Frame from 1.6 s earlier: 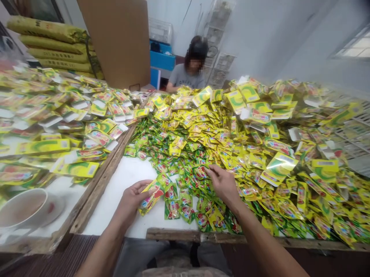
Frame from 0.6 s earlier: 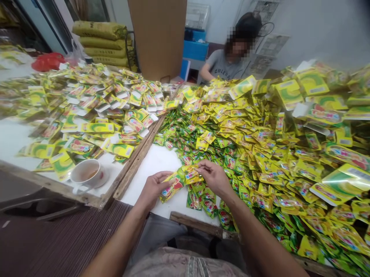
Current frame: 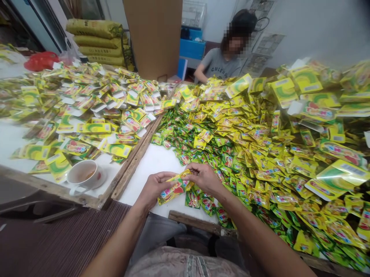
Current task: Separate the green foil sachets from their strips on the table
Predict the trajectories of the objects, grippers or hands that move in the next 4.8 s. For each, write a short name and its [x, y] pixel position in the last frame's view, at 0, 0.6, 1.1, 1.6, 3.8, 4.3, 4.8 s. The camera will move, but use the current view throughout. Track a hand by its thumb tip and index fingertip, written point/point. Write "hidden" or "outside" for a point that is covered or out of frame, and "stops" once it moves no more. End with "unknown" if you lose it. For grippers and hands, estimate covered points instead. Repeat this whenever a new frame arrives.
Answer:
yellow carton: [338, 179] [338, 179] [338, 179] [338, 179] outside [199, 183] [189, 185]
green foil sachet: hidden hidden hidden hidden hidden [222, 180] [204, 173]
left hand: [177, 183]/[177, 176] [182, 183]/[181, 175] [182, 186]/[182, 184] unknown
right hand: [182, 176]/[186, 177] [186, 178]/[185, 177] [181, 181]/[184, 165] [212, 187]/[209, 181] [347, 183]/[338, 188] [226, 190]/[219, 187] [203, 174]/[213, 183]

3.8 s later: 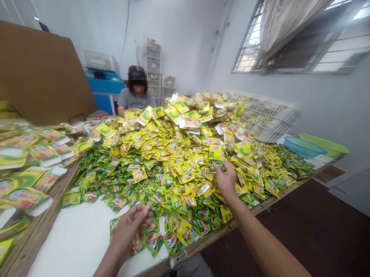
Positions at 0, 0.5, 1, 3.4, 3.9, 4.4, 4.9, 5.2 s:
yellow carton: [216, 152] [124, 228] [109, 241] hidden hidden hidden hidden hidden
yellow carton: hidden hidden hidden [175, 109] [122, 159] [109, 204] [113, 204] [117, 210]
green foil sachet: hidden [148, 207] [131, 210] hidden hidden hidden hidden hidden
yellow foil sachet: hidden hidden hidden hidden hidden [135, 177] [128, 187] [133, 193]
left hand: [149, 207]/[149, 210] [124, 228]/[123, 220] [113, 236]/[112, 233] [98, 201]/[96, 200] [98, 196]/[115, 198] [107, 200]/[107, 197] [110, 202]/[110, 198] [117, 205]/[119, 200]
right hand: [215, 161]/[216, 165] [154, 215]/[149, 216] [129, 213]/[145, 214] [171, 126]/[174, 118] [134, 157]/[132, 156] [139, 182]/[137, 178] [128, 184]/[138, 187] [129, 193]/[138, 194]

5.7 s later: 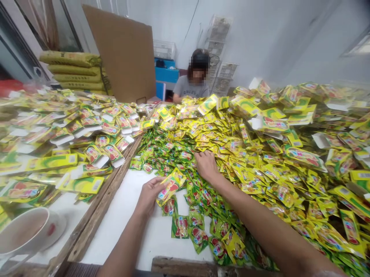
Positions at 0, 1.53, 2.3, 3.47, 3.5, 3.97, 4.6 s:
left hand: [170, 182]/[168, 179] [174, 185]/[171, 180] [125, 122]/[101, 111] [171, 174]/[168, 174] [170, 174]/[167, 176] [164, 167]/[160, 171] [171, 170]/[169, 172]
right hand: [198, 162]/[196, 158] [180, 181]/[180, 184] [185, 158]/[184, 144] [175, 171]/[172, 171] [175, 170]/[173, 171] [184, 166]/[184, 162] [178, 172]/[180, 178]

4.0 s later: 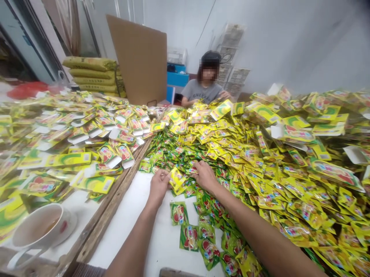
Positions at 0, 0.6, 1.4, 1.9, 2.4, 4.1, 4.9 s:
yellow carton: [293, 134] [293, 134] [287, 136] [239, 138] [178, 175] [185, 189] [175, 177]
yellow foil sachet: [177, 180] [183, 186] [181, 188] [182, 189] [185, 193] [177, 206] hidden
left hand: [174, 172]/[169, 176] [181, 176]/[178, 178] [180, 178]/[176, 175] [184, 177]/[184, 179] [179, 173]/[180, 171] [189, 193]/[191, 187] [175, 174]/[168, 172]
right hand: [193, 172]/[193, 168] [188, 179]/[189, 185] [262, 138]/[265, 137] [249, 144]/[250, 151] [186, 193]/[186, 188] [183, 194]/[184, 197] [187, 176]/[185, 173]

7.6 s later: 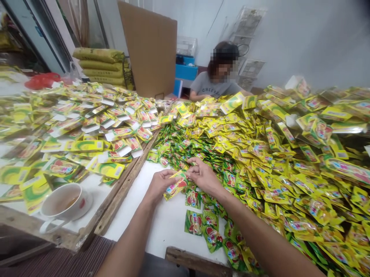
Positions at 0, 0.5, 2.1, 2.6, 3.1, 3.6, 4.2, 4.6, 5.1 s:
yellow carton: hidden hidden hidden [277, 131] [179, 174] [181, 181] [180, 184] [179, 190] [174, 186]
yellow foil sachet: hidden hidden hidden hidden hidden [202, 167] [193, 172] [190, 179] [183, 173]
left hand: [181, 179]/[178, 174] [179, 177]/[177, 172] [140, 99]/[114, 89] [184, 163]/[180, 164] [181, 174]/[174, 169] [182, 175]/[178, 173] [181, 177]/[178, 175] [185, 180]/[182, 177] [179, 176]/[175, 172]
right hand: [185, 174]/[185, 165] [188, 168]/[188, 163] [203, 172]/[203, 162] [268, 144]/[263, 134] [203, 172]/[202, 172] [205, 164]/[208, 163] [197, 169]/[197, 164] [195, 177]/[193, 174] [217, 148]/[213, 146]

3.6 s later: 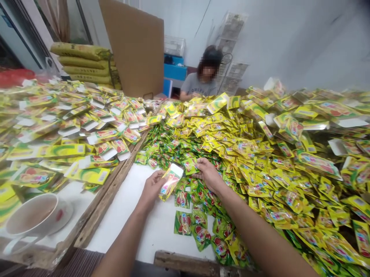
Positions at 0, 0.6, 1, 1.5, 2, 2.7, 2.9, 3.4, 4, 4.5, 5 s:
yellow carton: [170, 182] [169, 185] [169, 192] [164, 187] [164, 187] [168, 189] [168, 189] [167, 187] [169, 188] hidden hidden
yellow foil sachet: [191, 166] [182, 172] [180, 179] [172, 174] hidden hidden hidden hidden hidden hidden hidden
left hand: [171, 176]/[168, 174] [170, 178]/[168, 176] [174, 181]/[172, 178] [168, 177]/[165, 173] [167, 179]/[165, 175] [168, 182]/[167, 178] [169, 183]/[169, 177] [169, 181]/[168, 176] [177, 184]/[179, 176] [116, 106]/[97, 94] [135, 156]/[136, 138]
right hand: [194, 163]/[197, 163] [186, 169]/[186, 164] [184, 178]/[182, 174] [206, 147]/[202, 146] [180, 171]/[182, 171] [180, 177]/[179, 177] [180, 176]/[178, 179] [177, 175]/[176, 166] [172, 181]/[174, 163] [167, 145]/[167, 140] [153, 168]/[157, 161]

